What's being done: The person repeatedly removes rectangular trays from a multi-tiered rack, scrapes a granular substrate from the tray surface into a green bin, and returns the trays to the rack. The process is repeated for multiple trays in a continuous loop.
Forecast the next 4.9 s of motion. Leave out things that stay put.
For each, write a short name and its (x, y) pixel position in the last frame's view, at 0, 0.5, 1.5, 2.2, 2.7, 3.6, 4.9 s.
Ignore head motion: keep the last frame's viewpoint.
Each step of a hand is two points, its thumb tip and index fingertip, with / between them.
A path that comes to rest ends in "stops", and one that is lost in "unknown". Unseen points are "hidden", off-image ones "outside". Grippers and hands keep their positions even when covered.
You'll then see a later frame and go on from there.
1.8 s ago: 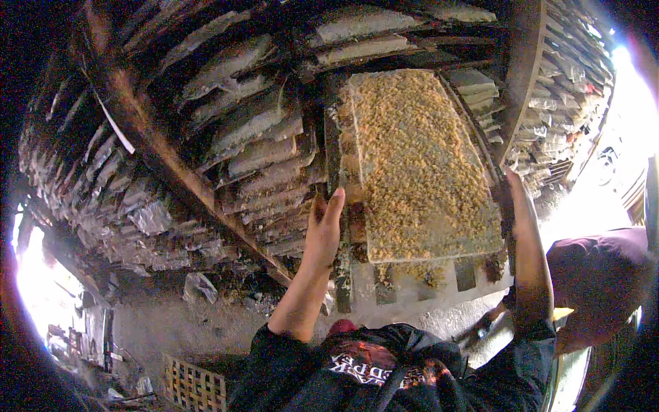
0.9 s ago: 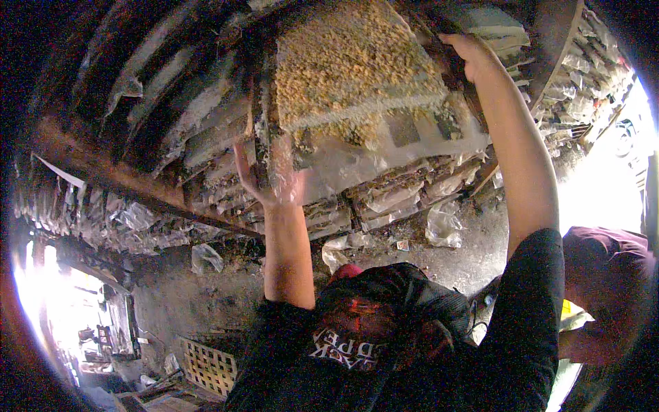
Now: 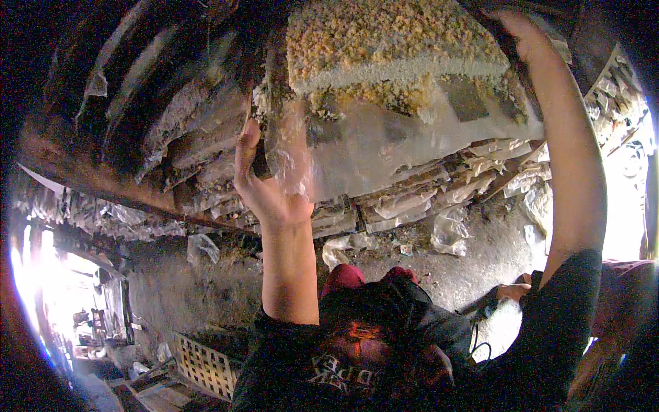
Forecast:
plastic-lined wooden tray with crumb-topped slab: (391, 51) (364, 32) (351, 20) (358, 22) (274, 41) (274, 41) hidden
plastic-lined wooden tray with pale slab: (177, 111) (177, 111) (177, 111) (177, 111) (177, 111) (163, 167) (228, 356)
left hand: (247, 130)/(266, 103) (246, 93)/(256, 76) (259, 75)/(263, 68) (260, 80)/(268, 66) (142, 192)/(152, 183) (136, 219)/(142, 208) (197, 325)/(209, 317)
right hand: (483, 12)/(476, 11) outside (483, 4)/(481, 4) outside (250, 102)/(257, 105) (240, 135)/(247, 118) outside

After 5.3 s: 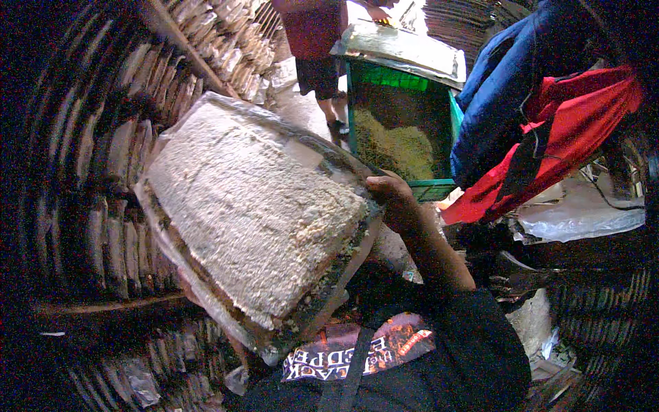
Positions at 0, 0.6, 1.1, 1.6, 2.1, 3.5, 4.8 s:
plastic-lined wooden tray with pale slab: (257, 218) (260, 168) (261, 190) (255, 191) (263, 200) (258, 191) (252, 187)
left hand: (195, 265)/(200, 252) (210, 206)/(221, 199) (220, 217)/(228, 209) (215, 216)/(223, 210) (216, 218)/(224, 213) (225, 216)/(233, 209) (230, 205)/(235, 203)
right hand: (369, 181)/(354, 179) (352, 203)/(350, 199) (330, 242)/(338, 232) (300, 234)/(330, 243) (343, 164)/(370, 163) (259, 182)/(266, 178) (249, 107)/(256, 107)

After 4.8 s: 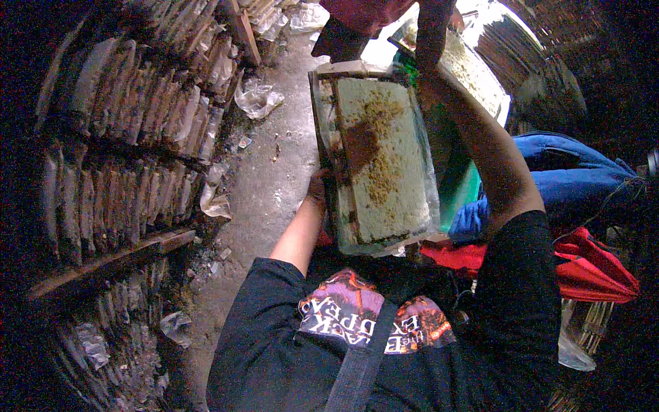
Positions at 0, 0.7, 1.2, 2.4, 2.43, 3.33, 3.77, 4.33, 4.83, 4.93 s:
plastic-lined wooden tray with pale slab: (377, 160) (378, 159) (375, 157) (368, 157) (368, 158) (354, 162) (361, 165) (374, 163) stops
left hand: (336, 170)/(341, 168) (336, 168)/(344, 166) (330, 168)/(342, 164) (315, 176)/(319, 171) (315, 176)/(320, 171) (297, 181)/(304, 179) (301, 188)/(308, 184) (318, 175)/(328, 171) (330, 176)/(343, 167) (332, 176)/(346, 167)
right hand: (408, 83)/(410, 85) (441, 158)/(437, 162) (419, 202)/(416, 203) (368, 236)/(353, 214) (369, 237)/(354, 215) (420, 154)/(436, 153) (414, 151)/(421, 152) (452, 172)/(445, 167) (398, 201)/(398, 194) (398, 204)/(398, 197)

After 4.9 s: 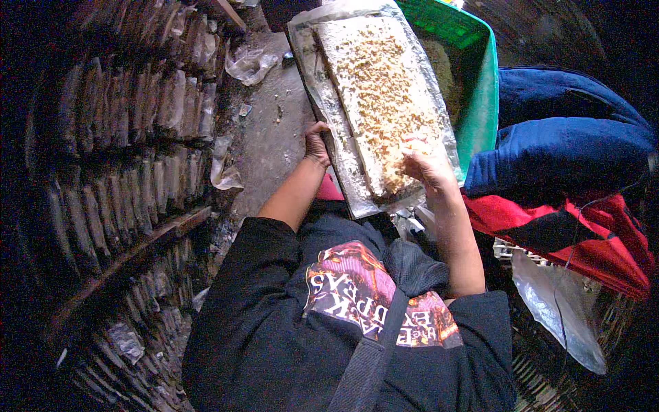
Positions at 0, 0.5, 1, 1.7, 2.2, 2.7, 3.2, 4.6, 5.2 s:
plastic-lined wooden tray with pale slab: (375, 106) (376, 99) (383, 98) (385, 103) (380, 102) (377, 101) (378, 100) (353, 109) (361, 104)
left hand: (329, 127)/(345, 114) (328, 126)/(345, 116) (332, 128)/(349, 119) (332, 130)/(336, 132) (327, 128)/(333, 126) (325, 126)/(333, 121) (315, 129)/(322, 119) (288, 142)/(294, 136) (297, 135)/(309, 130)
right hand: (408, 150)/(408, 142) (446, 123)/(446, 122) (424, 38)/(426, 41) (366, 13)/(370, 15) (392, 15)/(396, 17) (433, 72)/(433, 76) (462, 79)/(462, 90) (421, 133)/(422, 131) (440, 127)/(440, 123)

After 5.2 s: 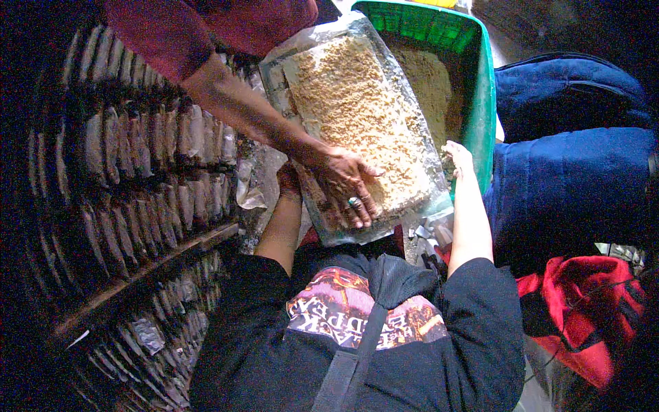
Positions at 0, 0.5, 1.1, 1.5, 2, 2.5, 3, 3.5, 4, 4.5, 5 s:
plastic-lined wooden tray with pale slab: (355, 129) (360, 130) (361, 127) (358, 130) (358, 131) (361, 127) (355, 129) (360, 129) (360, 128) (351, 122) (205, 139)
left hand: (293, 161)/(305, 157) (300, 160)/(311, 149) (302, 161)/(312, 150) (300, 160)/(313, 150) (300, 157)/(310, 150) (293, 156)/(302, 147) (289, 156)/(299, 150) (296, 155)/(307, 149) (297, 153)/(309, 150) (281, 155)/(293, 151) (165, 204)/(175, 187)
right hand: (446, 147)/(448, 142) (443, 135)/(443, 127) (430, 182)/(427, 177) (406, 196)/(404, 191) (448, 165)/(453, 153) (448, 145)/(437, 152) (440, 147)/(430, 149) (448, 143)/(433, 150) (448, 141)/(433, 150) (440, 140)/(434, 139) (334, 57)/(337, 74)

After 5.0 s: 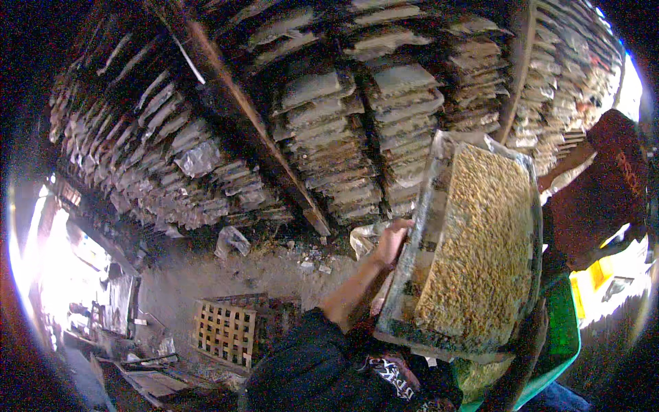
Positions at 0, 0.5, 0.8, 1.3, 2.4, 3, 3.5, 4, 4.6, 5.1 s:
plastic-lined wooden tray with pale slab: (472, 245) (360, 175) (335, 141) (330, 121) (327, 124) (332, 134) (336, 132) (341, 131) (342, 117) (345, 113)
left hand: (408, 223)/(420, 224) (264, 172)/(268, 169) (238, 162)/(246, 160) (255, 134)/(263, 132) (268, 168)/(276, 159) (264, 160)/(272, 147) (276, 163)/(280, 156) (290, 162)/(294, 158) (290, 140)/(292, 138) (287, 133)/(290, 130)
right hand: (542, 302)/(530, 306) (478, 175)/(468, 177) (423, 123)/(417, 129) (413, 104)/(407, 110) (403, 111)/(400, 116) (401, 105)/(402, 102) (404, 111)/(405, 112) (410, 123)/(418, 120) (400, 105)/(404, 101) (395, 94)/(393, 94)

